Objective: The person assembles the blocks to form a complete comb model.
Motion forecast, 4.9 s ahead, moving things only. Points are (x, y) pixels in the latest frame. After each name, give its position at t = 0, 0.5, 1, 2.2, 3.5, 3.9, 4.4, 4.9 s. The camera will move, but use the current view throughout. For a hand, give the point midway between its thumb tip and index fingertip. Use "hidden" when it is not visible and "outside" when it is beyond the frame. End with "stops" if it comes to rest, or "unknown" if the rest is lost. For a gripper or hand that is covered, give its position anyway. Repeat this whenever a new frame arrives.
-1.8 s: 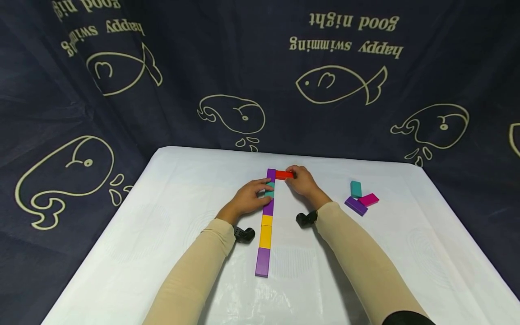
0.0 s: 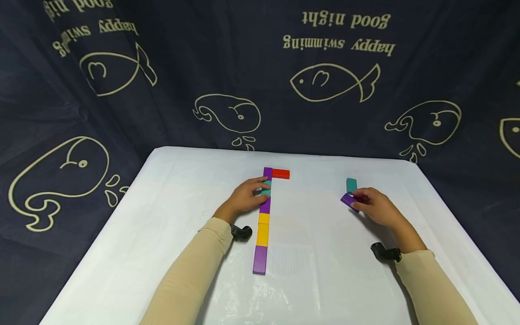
purple block: (351, 202) (352, 202) (352, 203) (346, 202) (296, 188) (286, 186) (281, 186) (280, 184)
right hand: (355, 199) (353, 203) (352, 203) (348, 201) (297, 189) (287, 186) stops

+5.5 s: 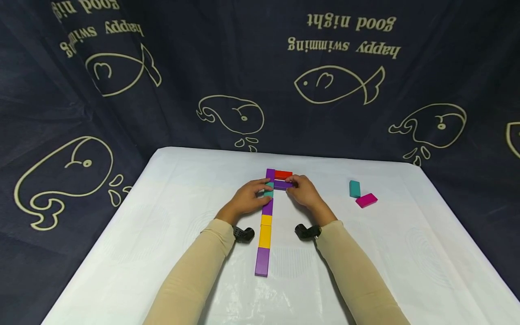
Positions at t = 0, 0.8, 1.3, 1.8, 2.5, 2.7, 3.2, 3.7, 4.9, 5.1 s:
right hand: (288, 186) (290, 182) (316, 179) (358, 185) (360, 188) (359, 189) (357, 190) stops

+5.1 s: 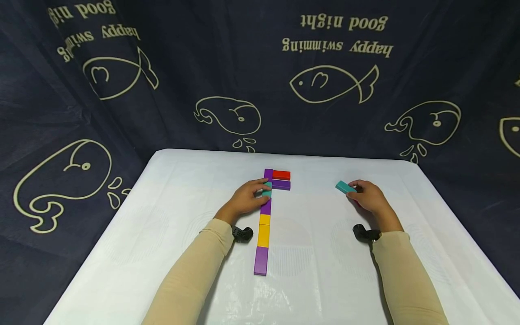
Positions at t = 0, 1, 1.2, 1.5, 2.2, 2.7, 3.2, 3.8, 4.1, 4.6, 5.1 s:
teal block: (346, 188) (346, 189) (345, 188) (345, 189) (345, 189) (345, 188) (332, 185) (307, 185) (295, 188) (287, 193) (281, 194)
right hand: (352, 190) (351, 190) (351, 191) (351, 191) (351, 190) (351, 188) (338, 185) (311, 185) (300, 189) (290, 193) (285, 194)

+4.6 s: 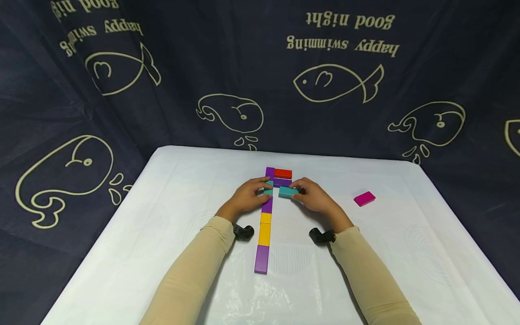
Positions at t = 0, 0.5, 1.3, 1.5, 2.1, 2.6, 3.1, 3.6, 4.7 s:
right hand: (292, 192) (287, 193) (285, 193) (286, 194) (307, 187) (354, 188) (365, 196) (366, 199) (365, 201)

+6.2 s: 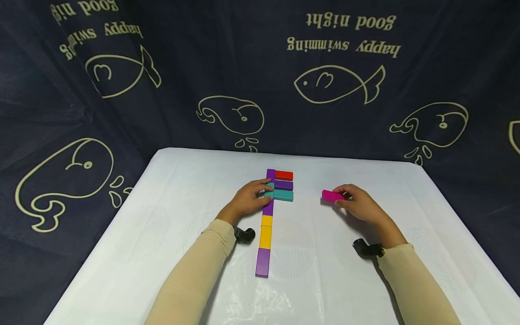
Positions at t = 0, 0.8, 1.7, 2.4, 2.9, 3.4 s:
magenta block: (332, 197) (314, 200) (292, 204) (285, 206) stops
right hand: (337, 198) (318, 201) (295, 205) (287, 207) stops

